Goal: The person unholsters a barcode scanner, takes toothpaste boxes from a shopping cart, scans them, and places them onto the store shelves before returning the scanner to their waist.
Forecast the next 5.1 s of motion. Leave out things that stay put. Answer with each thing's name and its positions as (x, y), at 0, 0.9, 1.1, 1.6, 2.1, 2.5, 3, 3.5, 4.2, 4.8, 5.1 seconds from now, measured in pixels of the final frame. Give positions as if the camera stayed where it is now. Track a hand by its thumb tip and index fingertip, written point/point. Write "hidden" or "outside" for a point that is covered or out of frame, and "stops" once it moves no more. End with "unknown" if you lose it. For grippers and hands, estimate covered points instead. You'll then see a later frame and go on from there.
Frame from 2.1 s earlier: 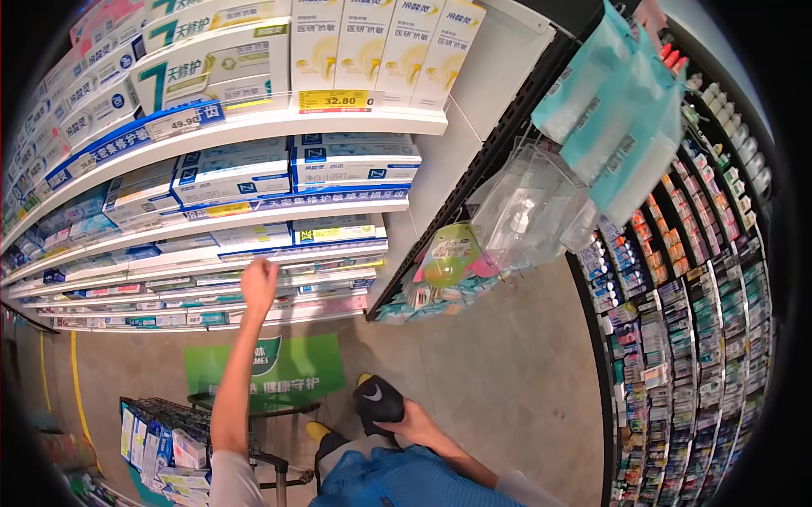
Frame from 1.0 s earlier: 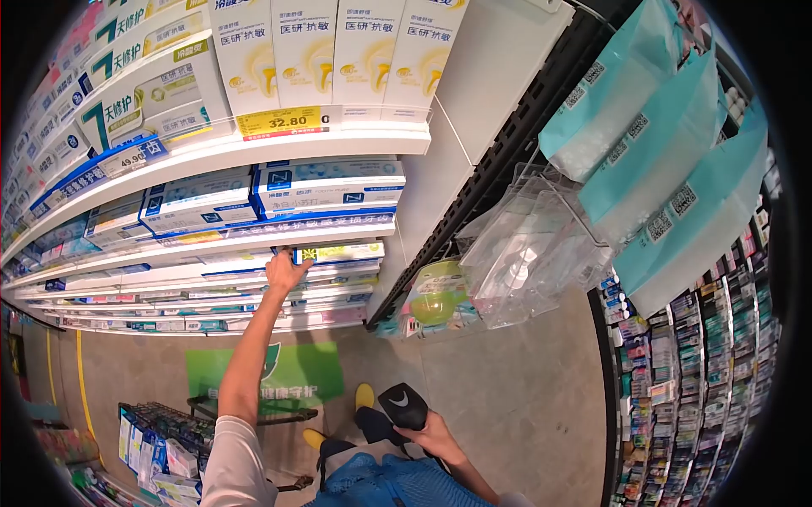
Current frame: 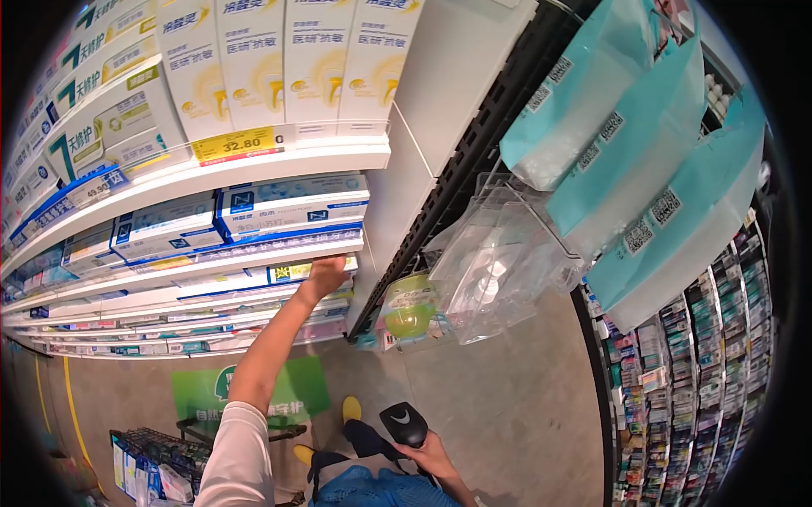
black barcode scanner: (403, 425) (381, 422) (372, 424) (359, 426) (352, 417) (363, 411) (380, 428) (405, 402) (413, 418) (407, 413) (400, 411)
white and blue toothpaste box: (312, 270) (305, 283) (298, 296) (257, 326) (255, 384) (289, 429) (311, 490) (319, 426) (309, 271) (303, 272) (302, 272)
left hand: (346, 272)/(346, 251) (322, 304)/(326, 278) (313, 317)/(314, 293) (271, 334)/(252, 308) (216, 334)/(239, 326) (275, 371)/(301, 380) (348, 454)/(366, 474) (321, 436)/(313, 409) (307, 282)/(314, 261) (296, 282)/(298, 262) (298, 290)/(295, 267)
right hand: (395, 445)/(399, 432) (375, 443)/(378, 428) (369, 446)/(373, 431) (355, 450)/(360, 432) (343, 442)/(345, 435) (344, 433)/(344, 417) (363, 467)/(361, 431) (379, 426)/(387, 411) (398, 437)/(398, 425) (391, 432)/(390, 422) (385, 431)/(385, 421)

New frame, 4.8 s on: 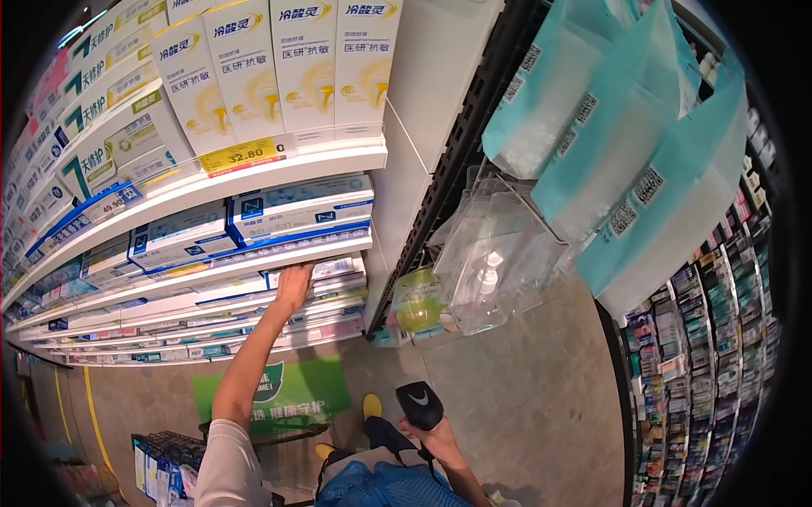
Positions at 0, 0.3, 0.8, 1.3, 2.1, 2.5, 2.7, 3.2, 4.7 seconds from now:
black barcode scanner: (420, 406) (414, 404) (410, 404) (376, 415) (315, 430) (261, 485) (252, 496) (241, 500) (236, 466)
white and blue toothpaste box: (316, 273) (315, 272) (313, 273) (299, 269) stops
white, blue and green toothpaste box: hidden hidden hidden hidden outside outside outside outside (162, 503)
left hand: (310, 282)/(312, 263) (312, 289)/(308, 268) (308, 296)/(297, 265) (311, 297)/(298, 264) (270, 488)/(232, 475) outside outside outside (178, 506)/outside

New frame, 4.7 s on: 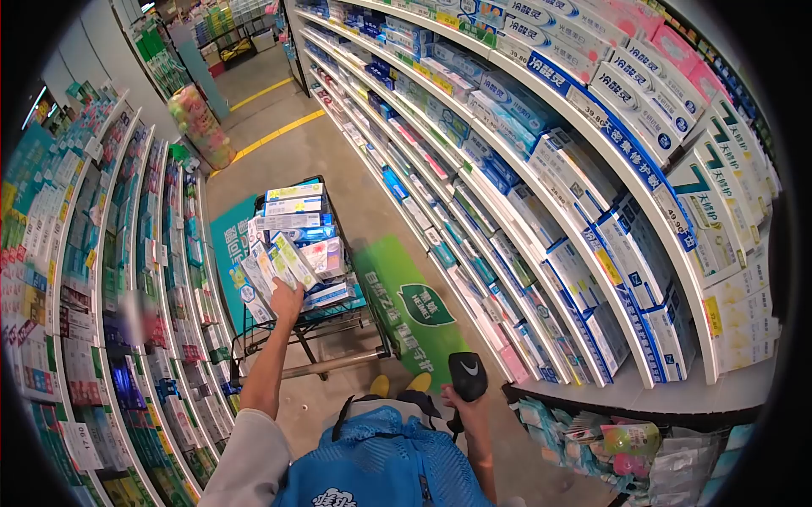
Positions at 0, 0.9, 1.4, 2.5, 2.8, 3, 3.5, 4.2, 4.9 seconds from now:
black barcode scanner: (467, 376) (488, 325) (500, 325) (498, 333) (489, 335) (483, 333) (485, 331) (482, 321) (489, 319)
white, blue and green toothpaste box: (294, 262) (377, 327) (419, 336) (418, 325) (410, 292) (415, 288) (439, 317) (442, 311) (450, 329)
left hand: (302, 283)/(278, 282) (316, 320)/(330, 328) (367, 315)/(375, 334) (375, 312)/(389, 330) (367, 293)/(395, 313) (367, 290)/(406, 313) (390, 324)/(422, 343) (403, 318)/(431, 336) (420, 314)/(426, 305)
right hand: (449, 389)/(451, 383) (464, 345)/(473, 321) (472, 337)/(485, 315) (479, 334)/(480, 331) (467, 340)/(469, 338) (459, 342)/(464, 329) (454, 335)/(465, 319) (446, 321)/(463, 312) (460, 322)/(470, 310)

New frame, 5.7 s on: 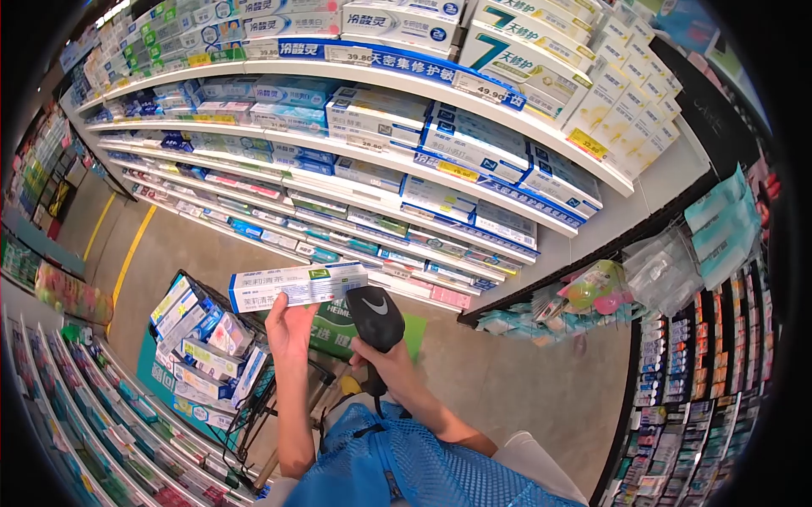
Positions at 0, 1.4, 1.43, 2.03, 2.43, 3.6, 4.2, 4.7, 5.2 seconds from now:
black barcode scanner: (376, 318) (504, 315) (505, 314) (504, 281) (523, 306) (504, 317) (392, 303) (384, 323) (348, 333)
white, blue and green toothpaste box: (298, 286) (423, 317) (425, 316) (440, 287) (444, 202) (437, 209) (438, 200) stops
white, blue and green toothpaste box: (209, 359) (209, 359) (209, 359) (209, 359) hidden hidden (198, 355) (211, 353) (326, 347)
left hand: (283, 295)/(284, 271) (344, 298)/(331, 264) (354, 298)/(343, 264) (436, 281)/(430, 283) (438, 214)/(445, 195) (428, 233)/(437, 215) (215, 356)/(196, 361) (221, 362)/(201, 367) (332, 377)/(306, 352)
right hand: (354, 343)/(354, 339) (473, 323)/(488, 319) (474, 321)/(488, 318) (485, 289)/(488, 282) (507, 311)/(505, 307) (490, 323)/(487, 321) (382, 322)/(385, 313) (371, 342)/(377, 332) (330, 363)/(335, 338)

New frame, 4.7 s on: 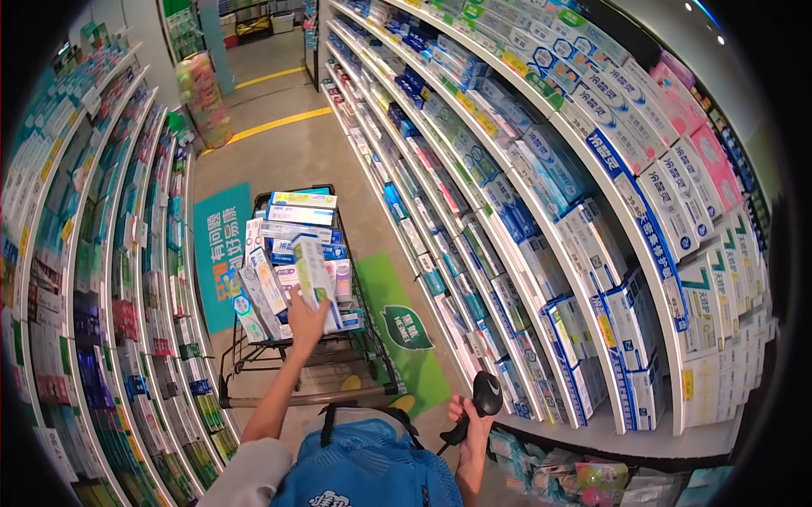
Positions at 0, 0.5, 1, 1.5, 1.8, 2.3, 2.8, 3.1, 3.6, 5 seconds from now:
black barcode scanner: (486, 394) (473, 386) (486, 409) (513, 419) (522, 417) (537, 415) (547, 409) (507, 410) (542, 426) (569, 429)
white, blue and green toothpaste box: (316, 281) (439, 377) (448, 412) (448, 360) (454, 361) (465, 363) (476, 356) (473, 341) (490, 385) (520, 406)
left hand: (325, 301)/(300, 286) (432, 407)/(428, 372) (446, 372)/(456, 370) (446, 334)/(442, 337) (452, 340)/(447, 344) (455, 330)/(456, 341) (457, 331)/(461, 328) (451, 314)/(452, 323) (477, 362)/(477, 349) (527, 401)/(517, 400)
right hand: (467, 400)/(471, 394) (445, 398)/(456, 379) (475, 419)/(464, 406) (495, 425)/(497, 411) (483, 419)/(517, 401) (507, 411)/(521, 409) (534, 406)/(527, 400) (484, 419)/(496, 412) (533, 422)/(530, 416) (557, 426)/(560, 420)

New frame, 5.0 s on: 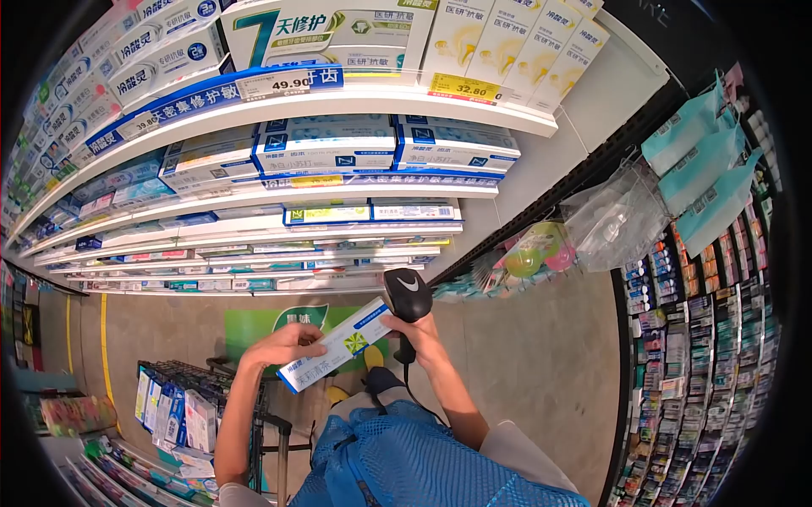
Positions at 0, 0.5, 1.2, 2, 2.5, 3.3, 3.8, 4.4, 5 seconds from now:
black barcode scanner: (407, 297) (402, 313) (388, 364) (425, 368) (467, 351) (408, 323) (461, 354) (465, 355) (418, 339)
white, blue and green toothpaste box: (336, 345) (332, 364) (315, 417) (319, 361) (331, 236) (349, 299) (334, 216) (331, 211) (303, 229)
left hand: (323, 347)/(325, 346) (321, 363)/(325, 366) (308, 406)/(314, 408) (312, 361)/(303, 357) (318, 236)/(310, 233) (333, 281)/(337, 297) (324, 231)/(321, 209) (319, 219)/(320, 202) (316, 294)/(295, 264)
right hand: (385, 319)/(388, 302) (382, 325)/(381, 321) (367, 378)/(366, 373) (406, 378)/(404, 371) (450, 358)/(445, 357) (395, 355)/(401, 348) (441, 371)/(445, 370) (444, 371)/(448, 371) (406, 359)/(411, 350)

